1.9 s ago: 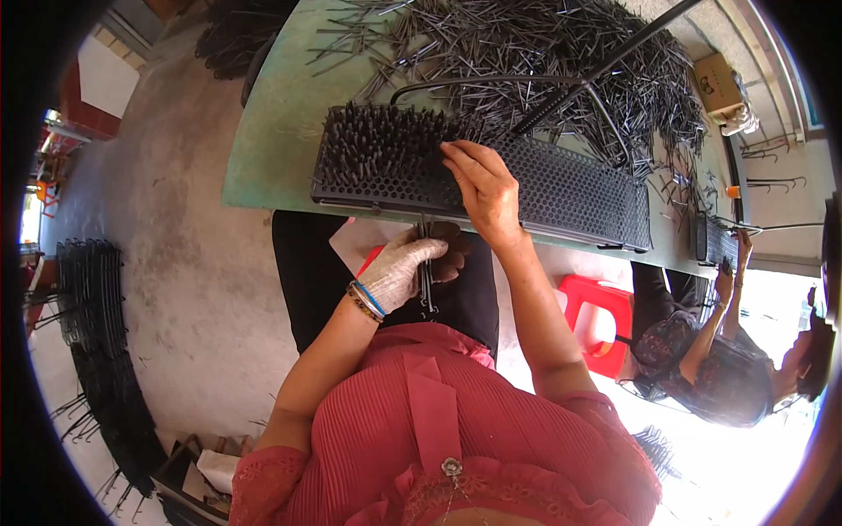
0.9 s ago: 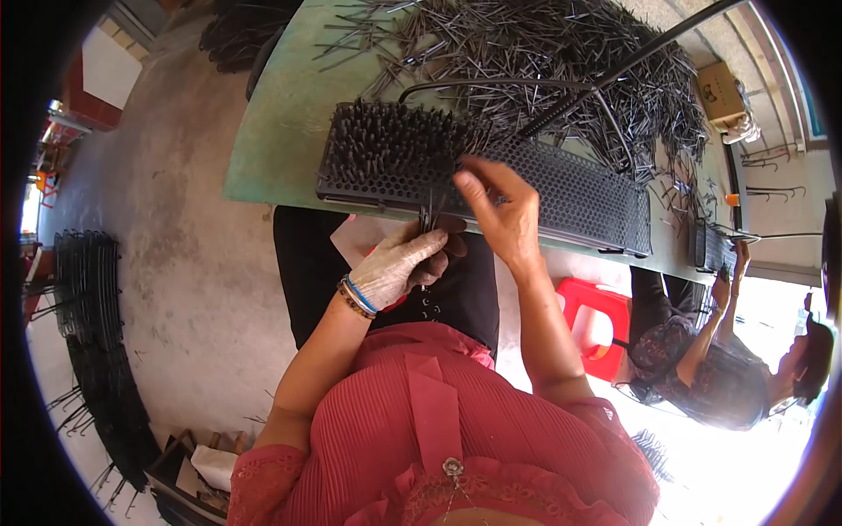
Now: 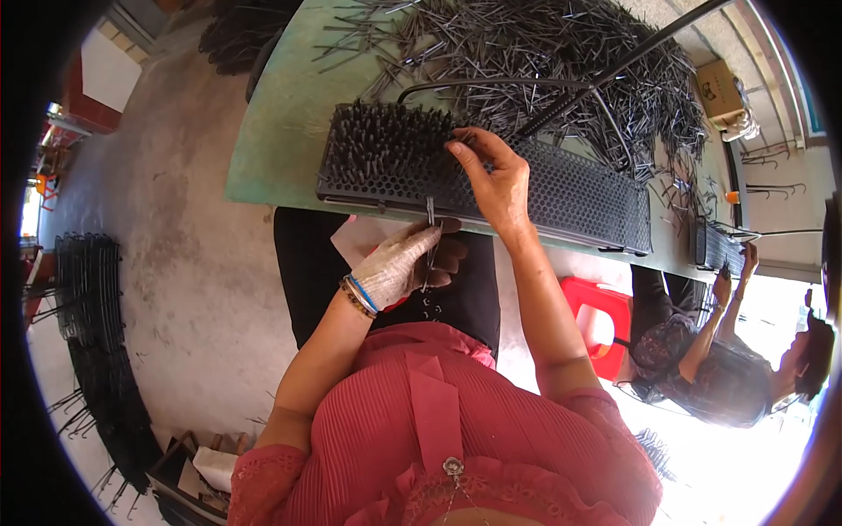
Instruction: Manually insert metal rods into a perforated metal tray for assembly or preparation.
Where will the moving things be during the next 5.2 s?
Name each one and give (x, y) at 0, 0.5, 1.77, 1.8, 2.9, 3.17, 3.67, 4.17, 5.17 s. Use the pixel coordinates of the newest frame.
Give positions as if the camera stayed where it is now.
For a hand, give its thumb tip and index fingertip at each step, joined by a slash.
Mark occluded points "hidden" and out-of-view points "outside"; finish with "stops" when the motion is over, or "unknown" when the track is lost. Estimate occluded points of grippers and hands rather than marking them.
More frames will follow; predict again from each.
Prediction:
small bunch of dark metal rods: (430, 243) (430, 236) (437, 215) (438, 215) (458, 150) (453, 154) (440, 163) (441, 157) (450, 155)
left hand: (436, 231)/(455, 231) (434, 236)/(449, 234) (432, 223)/(450, 228) (434, 225)/(451, 230) (431, 233)/(443, 230) (431, 234)/(443, 229) stops
right hand: (455, 147)/(458, 134) (448, 156)/(451, 124) (441, 198)/(443, 191) (444, 195)/(446, 190) (446, 156)/(451, 139) (441, 160)/(446, 141) (423, 171)/(430, 153) (425, 163)/(430, 148) (434, 161)/(438, 144)

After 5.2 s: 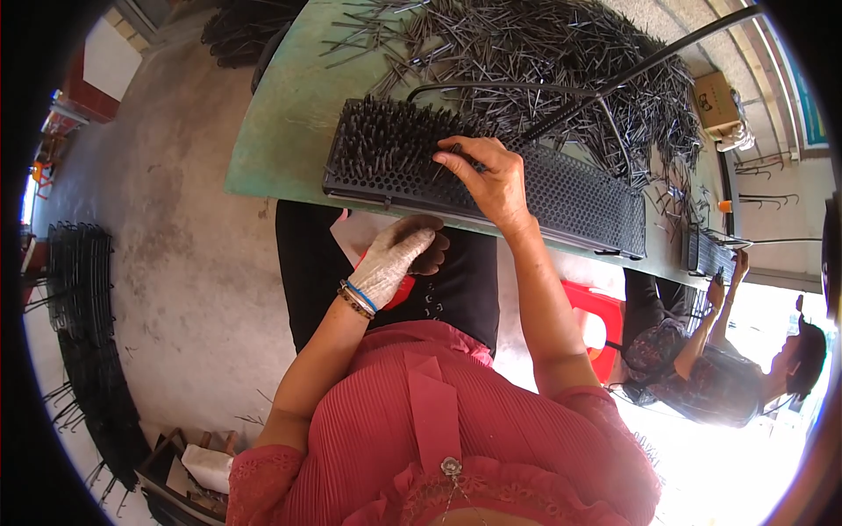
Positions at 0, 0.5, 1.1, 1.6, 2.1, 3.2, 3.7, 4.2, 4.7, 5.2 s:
left hand: (428, 232)/(439, 228) (426, 232)/(436, 228) (294, 145)/(296, 137) (482, 98)/(436, 59) (491, 118)/(482, 58) (440, 68)/(435, 15) (448, 89)/(419, 43) (442, 89)/(432, 66) (435, 55)/(422, 33) (434, 51)/(419, 39)
right hand: (442, 161)/(446, 144) (434, 170)/(438, 152) (564, 193)/(569, 186) (563, 199)/(570, 195) (561, 201)/(569, 195) (564, 208)/(569, 201) (562, 205)/(568, 199) (564, 208)/(569, 201) stops

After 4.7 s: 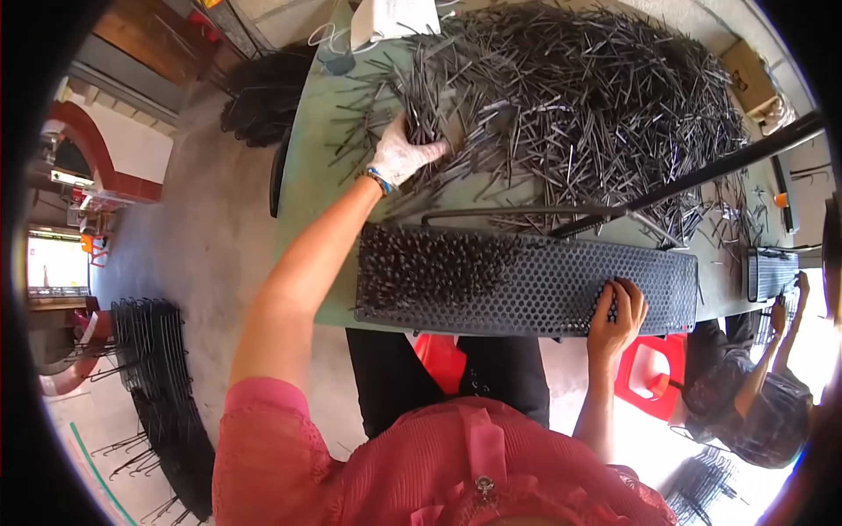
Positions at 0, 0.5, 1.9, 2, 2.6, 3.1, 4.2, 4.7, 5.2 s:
large bundle of dark metal rods: (421, 116) (427, 117) (455, 126) (457, 123) (433, 124) (447, 111) (321, 164) (356, 174) (327, 304)
left hand: (448, 141)/(429, 113) (448, 130)/(431, 114) (467, 156)/(449, 142) (462, 152)/(451, 140) (450, 142)/(437, 124) (447, 131)/(442, 104) (342, 148)/(353, 149) (357, 203)/(344, 181) (347, 336)/(364, 270)
right hand: (612, 291)/(616, 285) (613, 294)/(616, 288) (611, 295)/(614, 288) (610, 294)/(613, 287) (613, 296)/(616, 289) (614, 294)/(617, 288) (378, 275)/(356, 271) (464, 286)/(469, 264) (472, 298)/(464, 274)

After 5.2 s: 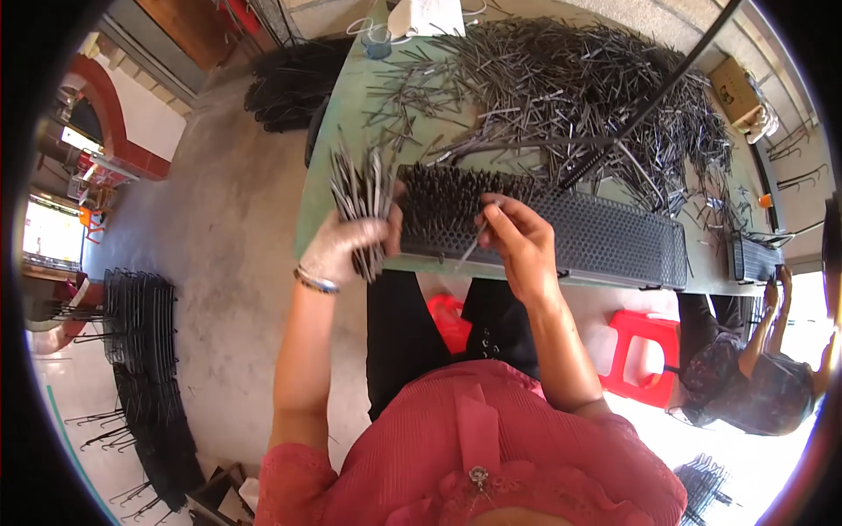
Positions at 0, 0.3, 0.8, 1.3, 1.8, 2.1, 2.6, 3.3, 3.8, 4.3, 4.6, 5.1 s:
large bundle of dark metal rods: (363, 210) (476, 316) (487, 314) (497, 289) (495, 293) (493, 288) (487, 295) (486, 289) (487, 290) (485, 291) (482, 292) (496, 296)
few thin dark metal rods: hidden hidden hidden hidden hidden hidden hidden hidden hidden hidden (517, 225) (549, 186)
left hand: (383, 230)/(396, 190) (480, 356)/(508, 320) (487, 336)/(515, 309) (507, 299)/(517, 293) (508, 306)/(514, 301) (504, 302)/(511, 298) (495, 309)/(502, 299) (496, 301)/(502, 290) (499, 308)/(504, 292) (497, 307)/(503, 297) (495, 309)/(502, 298) (513, 308)/(519, 299)
right hand: (491, 208)/(483, 195) (488, 248)/(470, 245) (522, 257)/(514, 251) (569, 183)/(571, 174) (547, 180)/(551, 170) (552, 178)/(556, 170) (548, 180)/(554, 168) (540, 183)/(548, 170) (533, 191)/(534, 175) (539, 191)/(542, 177) (535, 211)/(539, 205) (558, 188)/(555, 177)

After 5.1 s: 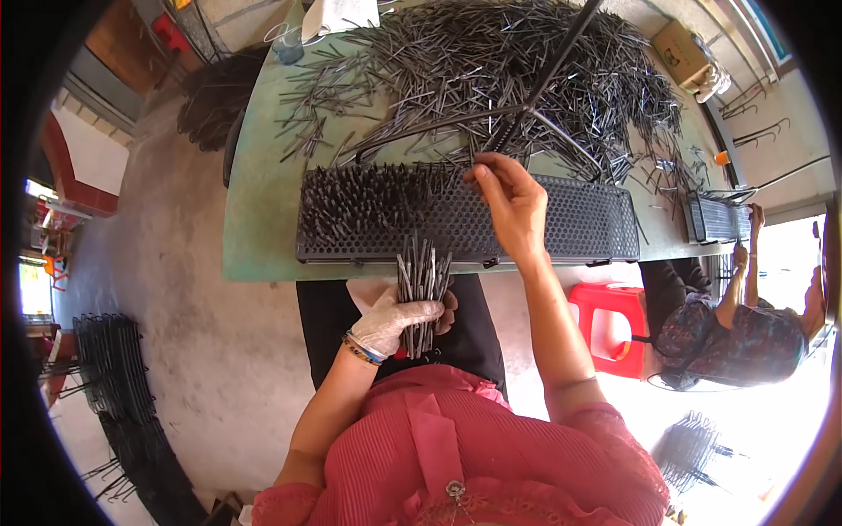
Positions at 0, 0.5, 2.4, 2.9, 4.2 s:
few thin dark metal rods: (466, 171) (438, 165) hidden hidden hidden
left hand: (439, 308)/(447, 296) (441, 294)/(447, 289) (441, 295)/(448, 285) (442, 296)/(448, 291) (427, 304)/(429, 293)
right hand: (475, 172)/(473, 160) (445, 175)/(446, 158) (449, 222)/(452, 219) (475, 170)/(470, 163) (441, 187)/(441, 168)

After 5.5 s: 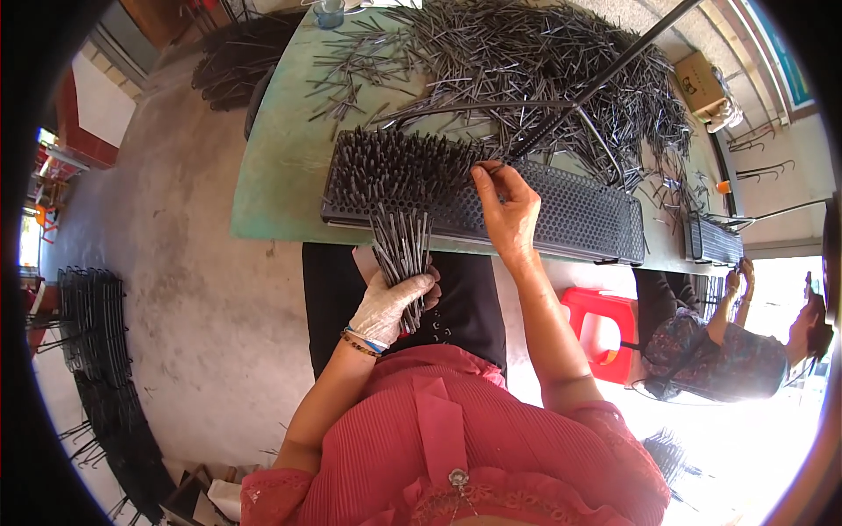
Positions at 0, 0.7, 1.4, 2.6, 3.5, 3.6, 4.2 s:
large bundle of dark metal rods: (404, 266) (404, 267) (405, 268) (381, 273) stops
few thin dark metal rods: hidden hidden hidden (425, 227) (414, 177) (413, 179) (405, 185)
left hand: (428, 280)/(427, 266) (425, 281)/(428, 268) (425, 281)/(429, 266) (402, 275)/(407, 263) (397, 282)/(401, 267) stops
right hand: (477, 172)/(480, 167) (454, 189)/(459, 176) (455, 186)/(451, 165) (429, 209)/(430, 203) (404, 184)/(408, 169) (402, 186)/(406, 170) (399, 192)/(401, 177)

